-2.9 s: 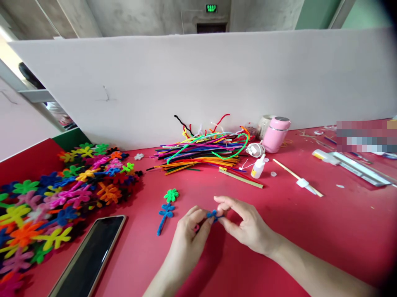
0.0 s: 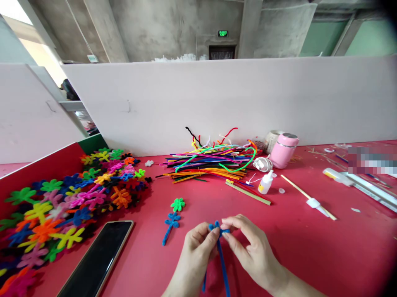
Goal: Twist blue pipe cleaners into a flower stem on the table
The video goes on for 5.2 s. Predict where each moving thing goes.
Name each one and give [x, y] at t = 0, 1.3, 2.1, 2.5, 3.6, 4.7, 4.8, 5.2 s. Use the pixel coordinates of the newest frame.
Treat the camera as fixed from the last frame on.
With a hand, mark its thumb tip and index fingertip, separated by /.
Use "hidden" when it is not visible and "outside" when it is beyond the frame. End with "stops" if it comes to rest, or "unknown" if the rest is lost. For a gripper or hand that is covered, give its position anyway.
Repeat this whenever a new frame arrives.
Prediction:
blue pipe cleaner stem: [219, 244] [219, 250] [232, 243] [219, 249] [224, 249] [225, 252] [222, 246] [216, 243]
left hand: [223, 229]/[220, 237] [224, 232]/[220, 244] [226, 252]/[233, 264] [223, 231]/[223, 241] [227, 233]/[226, 244] [231, 237]/[229, 249] [225, 232]/[226, 241] [219, 228]/[220, 232]
right hand: [229, 234]/[224, 226] [231, 244]/[220, 232] [232, 240]/[221, 218] [231, 237]/[225, 213] [230, 225]/[228, 204] [228, 227]/[226, 208] [230, 222]/[228, 205] [222, 244]/[220, 215]

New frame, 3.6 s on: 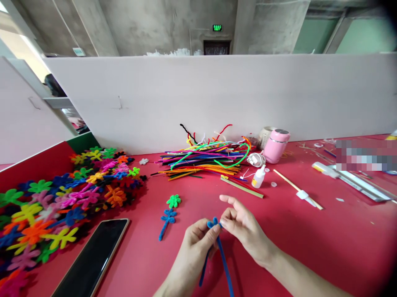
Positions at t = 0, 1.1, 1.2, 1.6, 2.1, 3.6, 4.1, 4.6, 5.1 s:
blue pipe cleaner stem: [218, 241] [219, 243] [216, 238] [210, 236] [219, 235] [217, 238] [219, 235] [223, 240] [220, 237]
left hand: [220, 226]/[220, 236] [224, 229]/[222, 241] [219, 225]/[220, 233] [212, 222]/[214, 225] [216, 225]/[218, 238] [213, 223]/[212, 230] [217, 224]/[220, 239] [223, 230]/[222, 245] [219, 227]/[219, 240]
right hand: [223, 218]/[222, 199] [222, 220]/[220, 202] [223, 215]/[221, 199] [215, 236]/[213, 209] [226, 214]/[225, 197] [223, 220]/[223, 199] [225, 218]/[226, 197] [222, 222]/[222, 200] [223, 216]/[224, 199]

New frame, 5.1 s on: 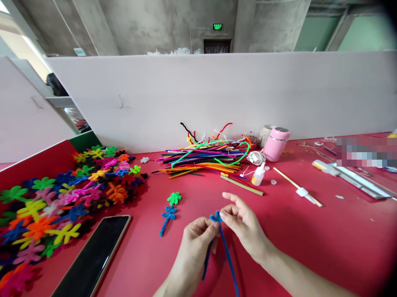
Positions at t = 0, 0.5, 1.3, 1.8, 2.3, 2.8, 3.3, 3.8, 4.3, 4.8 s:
blue pipe cleaner stem: [220, 233] [221, 233] [214, 223] [213, 227] [214, 227] [220, 230] [224, 232] [219, 230] [216, 242] [217, 239]
left hand: [219, 222]/[219, 235] [219, 223]/[220, 234] [215, 219]/[218, 222] [213, 217]/[215, 224] [212, 217]/[214, 226] [215, 220]/[215, 226] [215, 222]/[216, 229] [210, 218]/[214, 224] [215, 221]/[213, 232] [212, 218]/[210, 234]
right hand: [223, 212]/[224, 195] [223, 213]/[224, 195] [221, 221]/[221, 198] [219, 230]/[216, 200] [219, 223]/[218, 199] [220, 222]/[218, 199] [222, 221]/[218, 197] [222, 221]/[220, 196] [220, 236]/[215, 203] [222, 228]/[214, 214]

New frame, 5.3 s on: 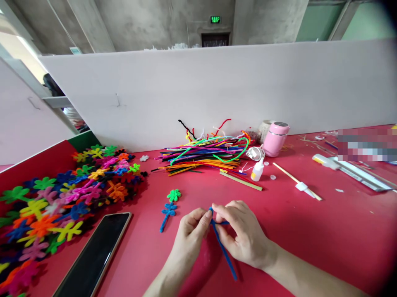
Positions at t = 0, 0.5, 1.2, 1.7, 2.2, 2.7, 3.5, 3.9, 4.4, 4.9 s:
blue pipe cleaner stem: [216, 231] [217, 230] [216, 229] [219, 228] [220, 226] [211, 229] [214, 227] [212, 227] [213, 223] [216, 215]
left hand: [213, 214]/[214, 226] [214, 213]/[210, 232] [211, 211]/[206, 226] [211, 212]/[213, 227] [211, 213]/[213, 225] [205, 214]/[209, 224] [206, 212]/[206, 226] [203, 209]/[205, 224] [208, 207]/[205, 225] [211, 203]/[211, 213]
right hand: [221, 223]/[211, 206] [220, 222]/[211, 204] [220, 224]/[212, 207] [222, 225]/[215, 210] [221, 225]/[212, 213] [215, 227]/[203, 214] [220, 222]/[210, 211] [221, 217]/[212, 207] [220, 219]/[212, 208] [219, 211]/[208, 199]

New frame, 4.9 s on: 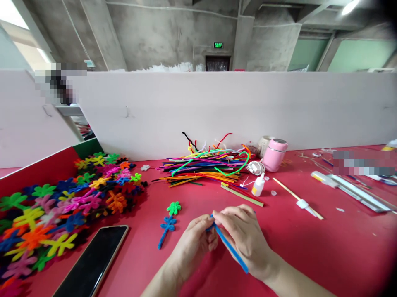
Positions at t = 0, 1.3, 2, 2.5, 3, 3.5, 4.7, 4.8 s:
blue pipe cleaner stem: [219, 231] [221, 239] [224, 228] [223, 228] [215, 229] [223, 243] [223, 233] [221, 234]
left hand: [214, 218]/[215, 229] [217, 226]/[215, 240] [222, 233]/[223, 244] [219, 234]/[219, 246] [209, 221]/[205, 232] [220, 232]/[218, 243] [212, 222]/[215, 239] [213, 224]/[215, 237]
right hand: [222, 227]/[212, 214] [222, 239]/[213, 223] [224, 229]/[221, 211] [222, 227]/[219, 212] [232, 225]/[227, 209] [226, 245]/[213, 229] [224, 227]/[221, 209] [223, 229]/[220, 211]

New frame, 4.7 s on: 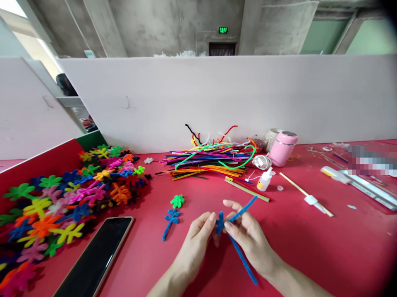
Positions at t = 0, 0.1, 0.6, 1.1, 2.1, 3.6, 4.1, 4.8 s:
blue pipe cleaner stem: [227, 229] [225, 229] [224, 230] [216, 226] [215, 230] [222, 235] [221, 238] [222, 239]
left hand: [216, 217]/[220, 234] [218, 219]/[219, 232] [216, 218]/[218, 233] [211, 214]/[212, 229] [212, 218]/[211, 227] [217, 219]/[219, 234] [216, 219]/[221, 229] [218, 222]/[219, 233]
right hand: [228, 222]/[226, 203] [228, 224]/[225, 205] [230, 220]/[231, 211] [231, 218]/[231, 217] [229, 220]/[226, 215] [233, 232]/[230, 210] [234, 231]/[226, 218] [229, 238]/[225, 219]

